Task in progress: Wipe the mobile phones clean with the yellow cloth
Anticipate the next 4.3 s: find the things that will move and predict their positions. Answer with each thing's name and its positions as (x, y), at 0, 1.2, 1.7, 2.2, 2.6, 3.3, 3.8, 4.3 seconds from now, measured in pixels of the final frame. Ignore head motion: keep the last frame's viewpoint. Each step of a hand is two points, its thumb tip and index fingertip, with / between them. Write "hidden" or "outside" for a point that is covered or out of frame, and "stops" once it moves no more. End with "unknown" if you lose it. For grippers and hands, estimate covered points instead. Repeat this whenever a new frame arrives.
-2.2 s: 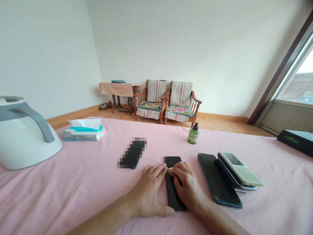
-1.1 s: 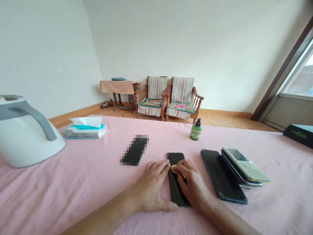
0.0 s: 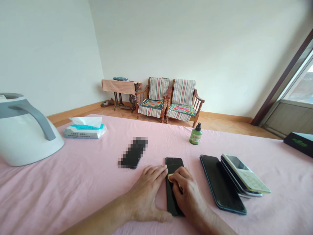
small yellow cloth: (171, 177) (170, 167) (169, 173) (168, 169) (168, 160) (167, 162) (167, 162) (177, 159)
right hand: (177, 182)/(169, 183) (176, 171)/(169, 174) (174, 174)/(168, 177) (173, 170)/(168, 173) (172, 162)/(166, 167) (171, 163)/(165, 167) (173, 164)/(167, 167) (180, 163)/(173, 164)

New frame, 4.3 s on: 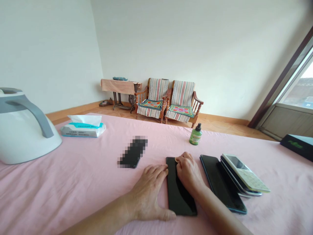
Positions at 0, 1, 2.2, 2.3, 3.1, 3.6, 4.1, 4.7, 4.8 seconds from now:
small yellow cloth: (177, 159) (176, 164) (185, 185) (191, 201) (191, 197) (192, 202) (174, 175) (174, 181) (172, 174)
right hand: (180, 163)/(174, 163) (181, 167)/(175, 171) (195, 189)/(189, 194) (198, 199)/(192, 205) (199, 197)/(191, 201) (199, 200)/(192, 208) (182, 178)/(174, 182) (181, 183)/(172, 186) (181, 179)/(172, 182)

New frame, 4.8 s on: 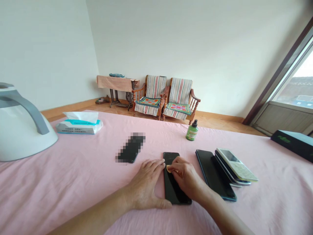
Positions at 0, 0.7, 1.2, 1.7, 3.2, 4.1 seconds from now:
small yellow cloth: (169, 168) (174, 178) (168, 186) (168, 179) (162, 176) (161, 170)
black smartphone: (176, 178) (175, 178) (167, 177) stops
left hand: (172, 209)/(168, 166) (172, 209)/(168, 166) (158, 207)/(161, 165) (158, 207)/(162, 166) (157, 203)/(162, 166) (159, 203)/(162, 165)
right hand: (177, 173)/(169, 175) (183, 182)/(173, 183) (176, 191)/(169, 195) (173, 191)/(165, 192) (167, 191)/(158, 186) (167, 178)/(159, 181)

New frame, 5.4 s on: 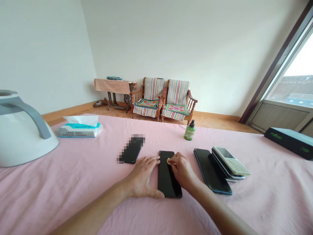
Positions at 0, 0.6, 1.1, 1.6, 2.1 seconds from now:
small yellow cloth: (169, 161) (169, 176) (171, 153) (161, 159) (166, 188)
right hand: (173, 163)/(167, 167) (174, 179)/(168, 183) (173, 153)/(168, 155) (164, 158)/(158, 162) (171, 191)/(161, 197)

